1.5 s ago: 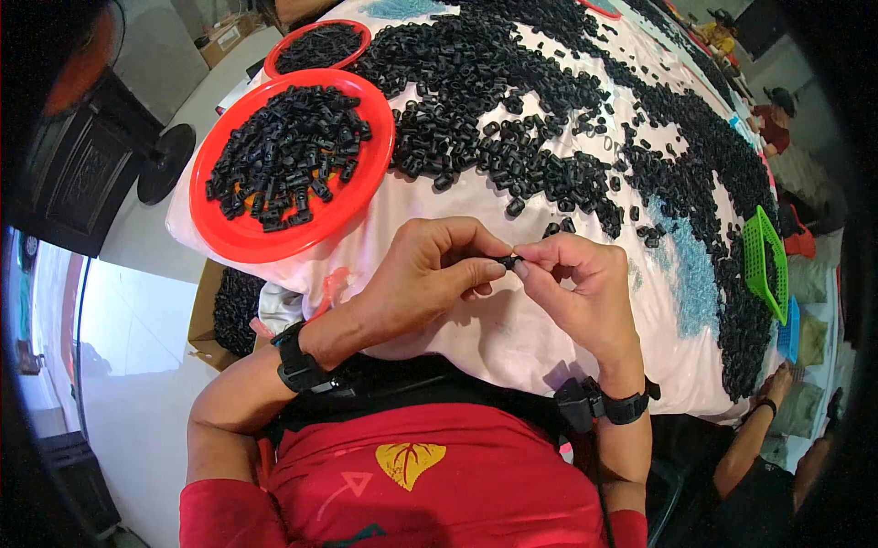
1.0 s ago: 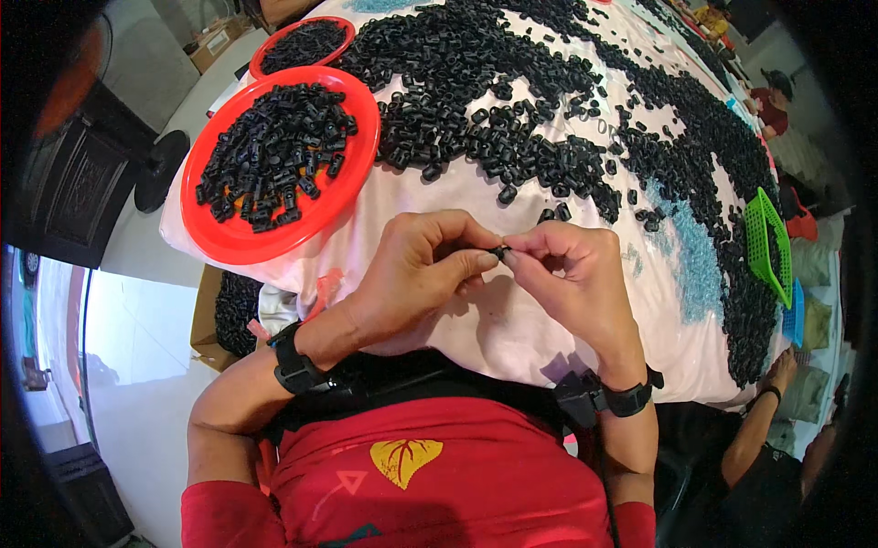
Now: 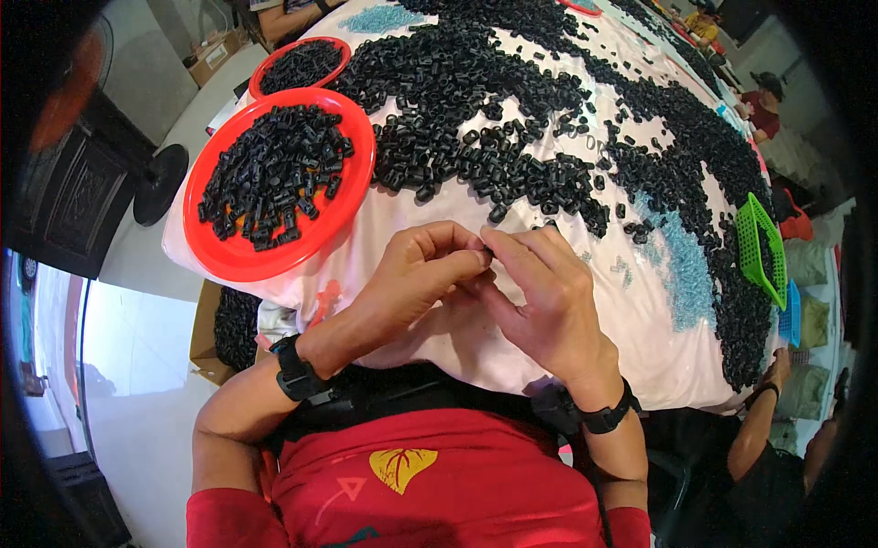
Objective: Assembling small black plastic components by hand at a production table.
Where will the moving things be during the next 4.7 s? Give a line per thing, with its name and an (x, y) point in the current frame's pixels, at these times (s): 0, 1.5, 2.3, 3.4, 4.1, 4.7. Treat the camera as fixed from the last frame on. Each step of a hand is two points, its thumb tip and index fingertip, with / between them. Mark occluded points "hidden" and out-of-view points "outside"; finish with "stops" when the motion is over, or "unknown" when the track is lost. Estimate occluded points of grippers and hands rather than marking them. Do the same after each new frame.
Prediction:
black plastic cord lock: (487, 253) (500, 268) (502, 285) hidden hidden hidden
left hand: (482, 255)/(489, 257) (476, 252)/(510, 273) (480, 280)/(509, 284) (426, 212)/(456, 225) (408, 162)/(428, 161) (486, 237)/(491, 221)
right hand: (489, 285)/(487, 240) (474, 291)/(483, 235) (470, 315)/(482, 245) (508, 266)/(516, 224) (577, 258)/(581, 254) (563, 245)/(563, 244)

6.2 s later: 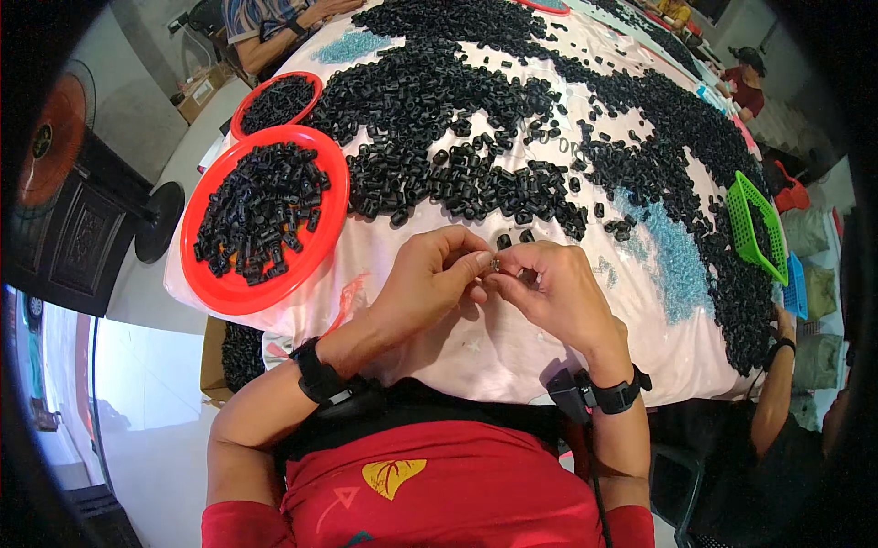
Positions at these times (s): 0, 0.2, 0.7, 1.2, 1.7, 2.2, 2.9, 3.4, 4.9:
black plastic housing: hidden hidden (459, 239) hidden hidden hidden (476, 256) (479, 275) (455, 274)
small metal spring: (495, 264) (495, 264) (493, 279) (502, 263) (528, 263) (496, 253) (494, 252) hidden hidden
left hand: (486, 255)/(491, 264) (490, 258)/(492, 265) (494, 265)/(487, 295) (495, 255)/(501, 271) (487, 261)/(477, 285) (480, 240)/(482, 264) (470, 259)/(474, 250) (468, 272)/(482, 272) (450, 275)/(464, 271)
right hand: (498, 280)/(505, 274) (501, 278)/(508, 276) (501, 282)/(516, 294) (514, 272)/(521, 282) (536, 273)/(551, 280) (509, 264)/(512, 256) (510, 263)/(505, 253) (503, 273)/(489, 254) (484, 257)/(479, 249)

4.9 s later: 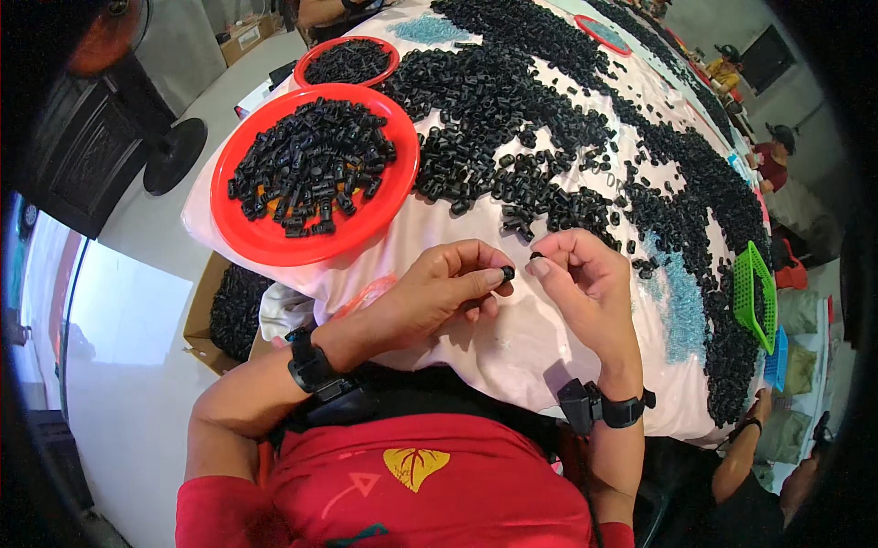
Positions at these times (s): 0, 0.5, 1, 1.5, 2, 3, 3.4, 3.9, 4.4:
small black plastic plunger: (536, 256) (518, 268) (514, 273) (508, 285) hidden hidden hidden hidden hidden
left hand: (500, 273)/(509, 273) (502, 273)/(509, 268) (503, 284)/(508, 275) (497, 295)/(504, 289) (515, 270)/(516, 270) (506, 268)/(526, 297) (501, 264)/(521, 296) (492, 249)/(508, 279) (437, 167)/(453, 180)
right hand: (536, 264)/(531, 256) (527, 276)/(522, 261) (526, 281)/(522, 265) (525, 292)/(527, 286) (519, 294)/(522, 257) (511, 293)/(519, 255) (510, 294)/(517, 260) (520, 289)/(527, 254) (564, 278)/(565, 272)

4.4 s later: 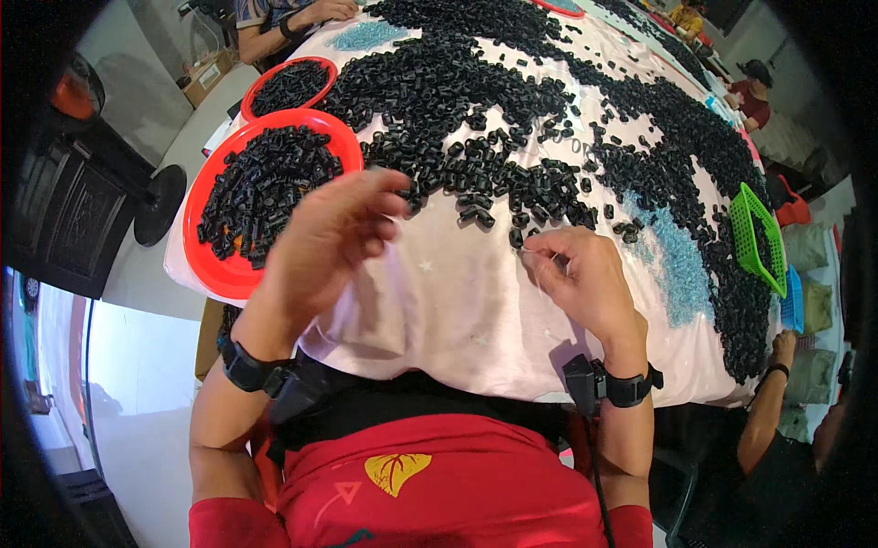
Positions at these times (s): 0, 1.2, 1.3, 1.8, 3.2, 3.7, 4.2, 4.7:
small metal spring: (525, 251) (490, 269) (490, 271) (479, 272) hidden hidden hidden hidden
left hand: (371, 174)/(395, 182) (475, 281)/(483, 265) (477, 282)/(485, 266) (475, 283)/(484, 268) (462, 280)/(466, 269) stops
right hand: (538, 258)/(539, 251) (509, 275)/(504, 265) (508, 275)/(501, 265) (504, 276)/(487, 260) (545, 231)/(540, 217) (555, 234)/(540, 210) (544, 225)/(533, 205) (528, 226)/(529, 214)

